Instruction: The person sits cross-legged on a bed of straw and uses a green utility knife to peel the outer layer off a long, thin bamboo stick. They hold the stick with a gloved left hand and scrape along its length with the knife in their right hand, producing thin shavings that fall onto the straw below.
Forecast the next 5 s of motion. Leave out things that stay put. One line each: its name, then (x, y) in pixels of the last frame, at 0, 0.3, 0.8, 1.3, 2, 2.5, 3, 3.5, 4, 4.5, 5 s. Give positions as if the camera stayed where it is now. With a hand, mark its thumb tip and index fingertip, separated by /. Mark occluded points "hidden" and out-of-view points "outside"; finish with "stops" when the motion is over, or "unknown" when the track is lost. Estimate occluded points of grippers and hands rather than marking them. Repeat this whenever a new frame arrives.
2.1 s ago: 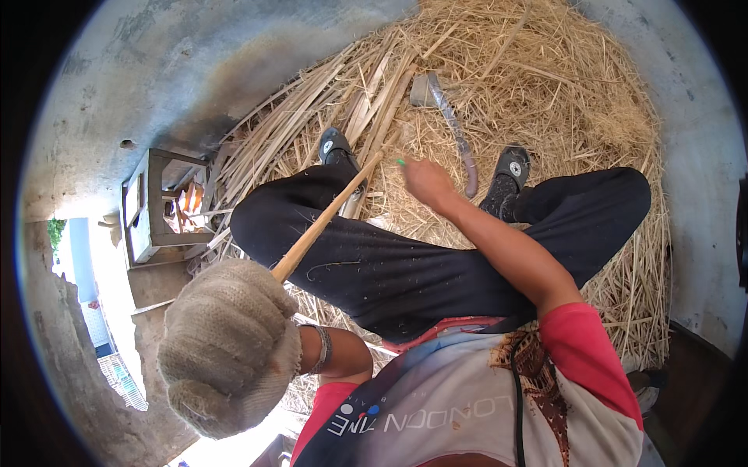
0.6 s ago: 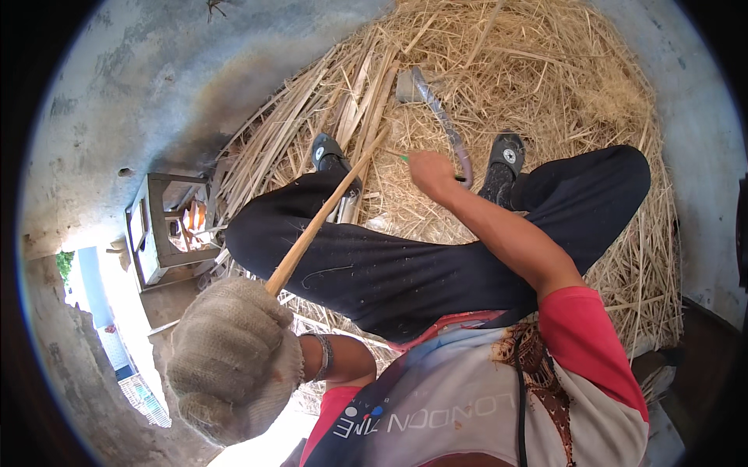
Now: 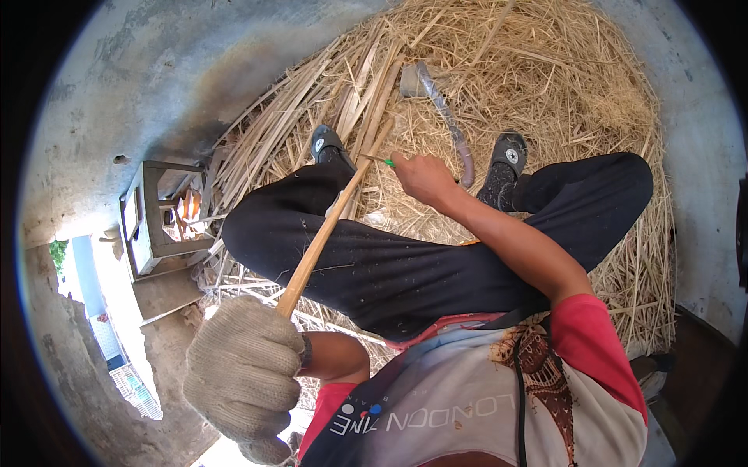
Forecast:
long thin bamboo stick: (331, 222) (333, 213) (333, 244) (311, 263) (283, 289) (263, 275) (228, 179) (211, 166) (285, 222) (334, 266) (321, 263)
green utility knife: (389, 162) (438, 153) (351, 229) (371, 249) (385, 241) (346, 243) (420, 226) (452, 232) (329, 240) (391, 213) (337, 271)
left hand: (280, 423)/(271, 405) (295, 433)/(283, 407) (319, 443)/(311, 417) (263, 409)/(231, 356) (215, 417)/(202, 346) (177, 381)/(158, 309) (84, 221)/(97, 209) (64, 218)/(81, 153) (145, 289)/(134, 252) (221, 361)/(191, 333) (240, 359)/(201, 344)
right hand: (396, 171)/(401, 165) (433, 160)/(439, 158) (357, 242)/(371, 232) (378, 265)/(394, 255) (389, 259)/(404, 249) (353, 268)/(366, 252) (417, 245)/(424, 241) (455, 255)/(454, 253) (362, 289)/(370, 262) (393, 256)/(405, 246) (369, 285)/(381, 271)

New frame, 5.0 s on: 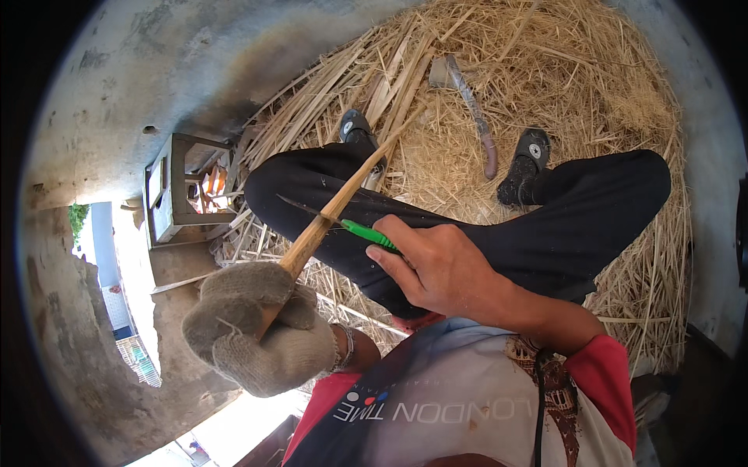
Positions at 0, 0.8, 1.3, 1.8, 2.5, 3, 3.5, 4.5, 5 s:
long thin bamboo stick: (337, 204) (333, 202) (332, 198) (324, 197) (326, 187) (318, 181) (320, 168) (325, 169) (343, 198)
green utility knife: (352, 226) (384, 186) (381, 171) (397, 163) (419, 142) (467, 130) (399, 135) (402, 112) (356, 231)
left hand: (240, 288)/(205, 273) (224, 291)/(208, 278) (235, 275)/(209, 269) (199, 290)/(204, 275) (189, 318)/(176, 297) (209, 261)/(238, 249) (190, 252)/(219, 254) (198, 278)/(215, 284) (248, 318)/(256, 311)
right hand: (382, 243)/(396, 231) (392, 214)/(406, 208) (395, 194)/(407, 189) (403, 180)/(415, 179) (420, 162)/(431, 159) (467, 137)/(478, 140) (409, 143)/(417, 146) (409, 132)/(423, 144) (383, 235)/(402, 230)

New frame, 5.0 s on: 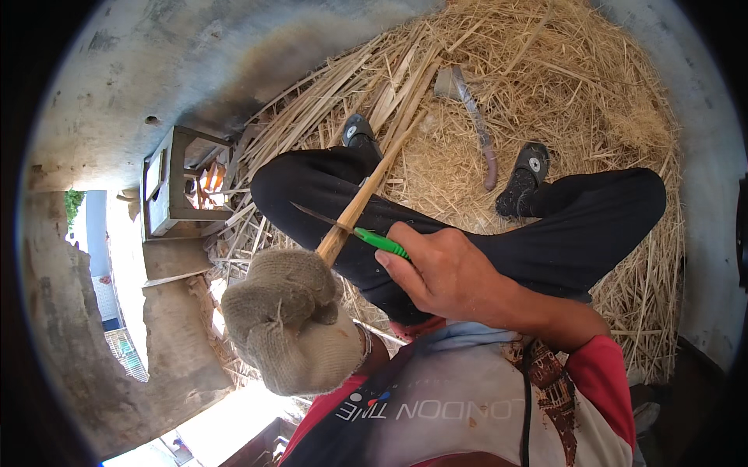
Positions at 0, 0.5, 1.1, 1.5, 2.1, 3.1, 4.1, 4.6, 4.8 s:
long thin bamboo stick: (360, 201) (348, 201) (366, 192) (364, 195) (362, 187) (358, 177) (349, 188) (340, 191) (348, 188)
green utility knife: (363, 235) (374, 217) (403, 190) (399, 185) (424, 170) (417, 161) (412, 172) (379, 191) (421, 154)
left hand: (257, 318)/(264, 311) (263, 322)/(266, 308) (257, 323)/(253, 303) (259, 326)/(252, 301) (256, 327)/(245, 294) (257, 319)/(237, 268) (219, 318)/(213, 261) (225, 310)/(217, 260) (234, 303)/(228, 259)
right hand: (391, 240)/(409, 236) (386, 249)/(403, 245) (402, 220)/(416, 218) (408, 209)/(421, 209) (424, 186)/(433, 186) (428, 178)/(433, 174) (410, 181)/(422, 179) (395, 192)/(405, 189) (421, 166)/(430, 164)

